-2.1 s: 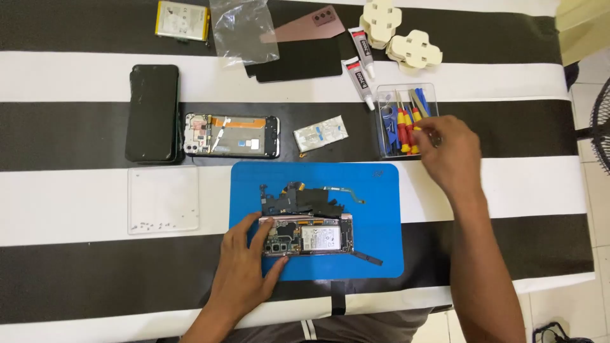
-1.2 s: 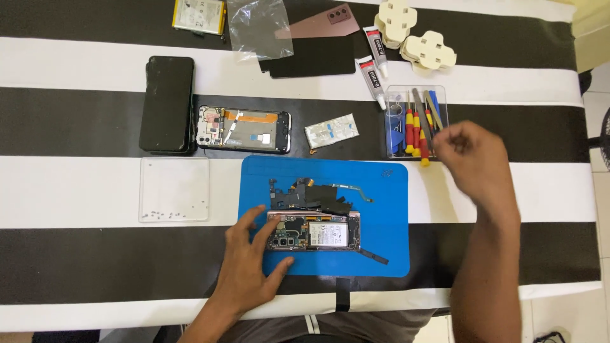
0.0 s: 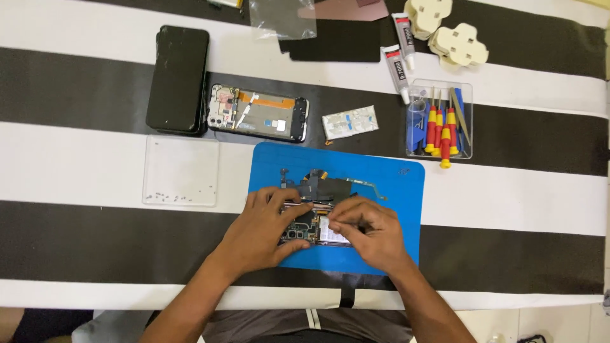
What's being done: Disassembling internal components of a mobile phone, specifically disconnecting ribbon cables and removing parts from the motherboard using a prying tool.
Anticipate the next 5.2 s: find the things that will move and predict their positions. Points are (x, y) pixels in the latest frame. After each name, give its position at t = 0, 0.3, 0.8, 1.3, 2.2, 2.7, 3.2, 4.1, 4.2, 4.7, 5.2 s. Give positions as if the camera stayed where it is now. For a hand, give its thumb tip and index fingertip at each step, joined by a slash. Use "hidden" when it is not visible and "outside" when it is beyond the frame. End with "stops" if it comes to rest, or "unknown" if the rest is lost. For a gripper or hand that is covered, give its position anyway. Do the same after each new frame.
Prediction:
metal tweezers: (356, 222) (353, 221) (350, 221) (350, 220) (353, 225) (348, 219) (351, 214) (349, 206) (350, 206) (342, 221) (338, 224)
left hand: (307, 246)/(307, 209) (306, 245)/(306, 208) (305, 244)/(308, 208) (305, 245)/(308, 210) (306, 244)/(307, 210) (306, 246)/(308, 209) (303, 244)/(309, 196) unknown
right hand: (330, 221)/(334, 225) (332, 219)/(329, 221) (328, 218)/(323, 218) (326, 218)/(321, 219) (328, 223)/(324, 227) (327, 216)/(320, 218) (329, 214)/(325, 214) (329, 209)/(326, 207) (330, 209)/(327, 208) (320, 223)/(333, 240) (315, 225)/(318, 236)

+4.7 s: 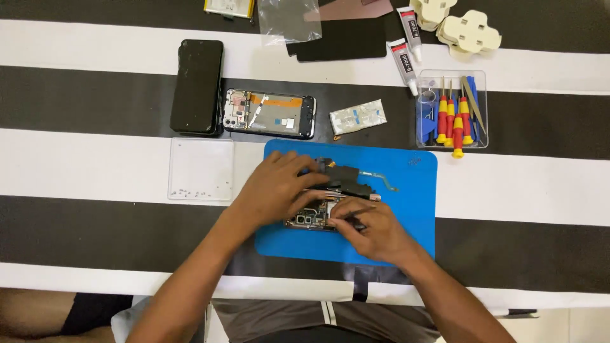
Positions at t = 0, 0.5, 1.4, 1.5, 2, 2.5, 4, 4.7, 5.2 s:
metal tweezers: (353, 214) (330, 214) (325, 215) (324, 215) (325, 217) (325, 222) (403, 218) (394, 269) (393, 266)
left hand: (327, 194)/(328, 180) (317, 204)/(314, 194) (319, 203)/(308, 196) (318, 203)/(308, 196) (318, 203)/(311, 196) (317, 203)/(312, 195) (343, 232)/(355, 220) (352, 235)/(365, 225) (353, 235)/(365, 225)
right hand: (331, 216)/(344, 233) (326, 218)/(329, 228) (326, 218)/(335, 233) (325, 217)/(329, 230) (324, 218)/(324, 226) (325, 218)/(321, 223) (375, 220)/(376, 228) (367, 255)/(373, 252) (367, 254)/(374, 253)

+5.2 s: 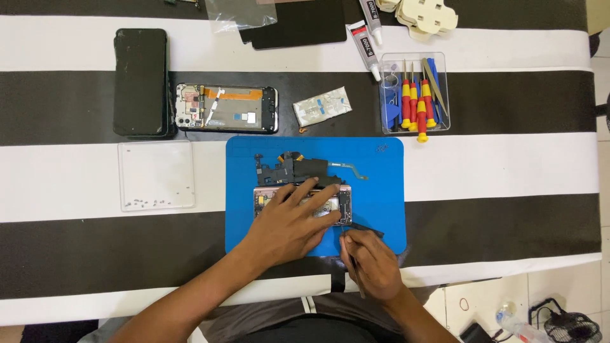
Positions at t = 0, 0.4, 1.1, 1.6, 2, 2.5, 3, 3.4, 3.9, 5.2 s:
metal tweezers: (355, 267) (364, 265) (377, 257) (427, 185) (379, 150) stops
left hand: (324, 228)/(335, 216) (326, 225)/(335, 213) (325, 231)/(334, 213) (322, 244)/(336, 223) (321, 253)/(331, 231) (276, 182)/(273, 155) (272, 182)/(274, 167) (277, 208)/(284, 195) (287, 219)/(291, 199) (307, 218)/(311, 201)
right hand: (341, 244)/(347, 244) (347, 238)/(355, 246) (353, 236)/(356, 240) (400, 207)/(406, 199) (363, 187)/(368, 171) (343, 170)/(337, 162) (327, 159)/(322, 149) (345, 210)/(334, 199) (353, 219)/(341, 214) (356, 223)/(343, 219)

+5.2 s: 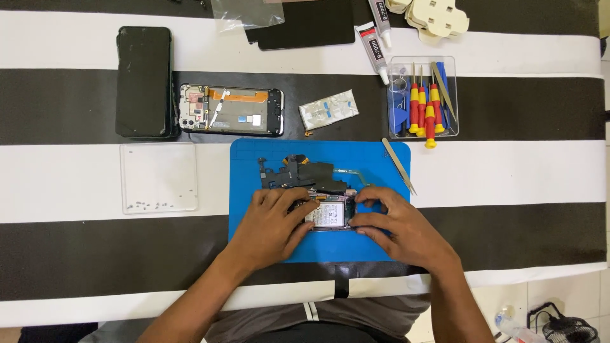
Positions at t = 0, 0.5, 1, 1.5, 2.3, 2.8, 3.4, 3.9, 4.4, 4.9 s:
teal ribbon cable: (354, 172) (354, 172) (350, 175) (356, 176) (354, 183) (355, 180) (339, 206) (324, 231) (319, 227) (320, 224)
left hand: (311, 224)/(315, 206) (312, 223)/(316, 206) (283, 198)/(289, 187) (274, 190)/(283, 179) (276, 191)/(286, 182) (277, 192)/(287, 183) (277, 193)/(287, 185) (315, 225)/(317, 224) (300, 212)/(291, 223) (299, 212)/(289, 222)
right hand: (361, 229)/(347, 225) (356, 218)/(347, 208) (359, 180)/(353, 173) (369, 182)/(365, 171) (365, 188)/(361, 176) (362, 185)/(363, 177) (368, 182)/(366, 176) (337, 237)/(325, 230) (342, 237)/(328, 235) (344, 233)/(336, 233)

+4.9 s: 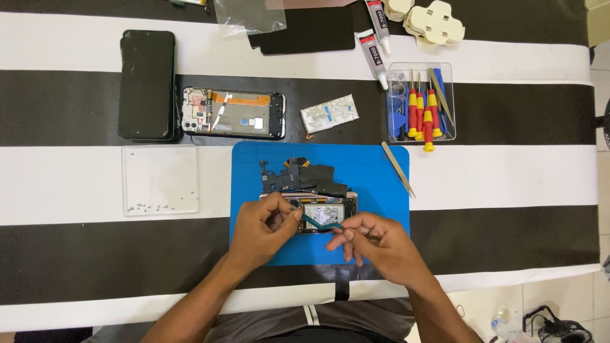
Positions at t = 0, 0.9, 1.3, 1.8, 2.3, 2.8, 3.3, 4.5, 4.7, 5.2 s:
teal ribbon cable: (321, 226) (318, 217) (322, 218) (323, 203) (323, 200) (323, 210) stops
left hand: (300, 213)/(291, 223) (295, 207)/(297, 211) (302, 210)/(304, 208) (292, 211)/(297, 206) (296, 216)/(302, 212) (303, 224)/(308, 220) (296, 213)/(303, 207) (292, 207)/(295, 203) (295, 208)/(297, 206) (289, 206)/(296, 204)
right hand: (345, 234)/(336, 234) (364, 232)/(352, 229) (360, 233)/(354, 226) (350, 224)/(347, 219) (354, 209)/(346, 206) (342, 210)/(339, 205) (346, 215)/(345, 214) (348, 206)/(343, 207) stops

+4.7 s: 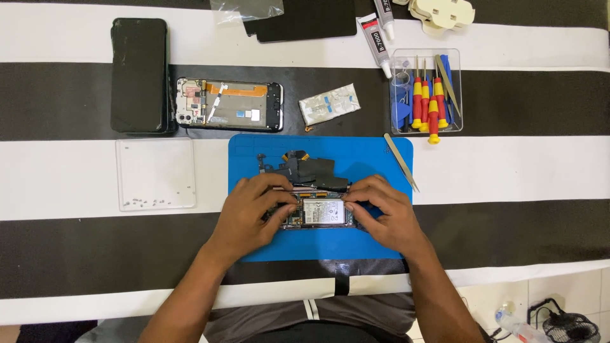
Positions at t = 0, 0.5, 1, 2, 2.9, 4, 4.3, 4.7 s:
left hand: (293, 203)/(295, 201) (287, 201)/(294, 199) (288, 204)/(294, 203) (289, 201)/(293, 202) (289, 204)/(294, 202) (289, 211)/(294, 213) (284, 211)/(293, 213) (279, 212)/(293, 213)
right hand: (348, 201)/(342, 201) (352, 201)/(345, 202) (352, 200)/(346, 201) (355, 198)/(346, 199) (353, 207)/(346, 210) (349, 218)/(341, 214) (348, 218)/(340, 219) (348, 219)/(337, 222)

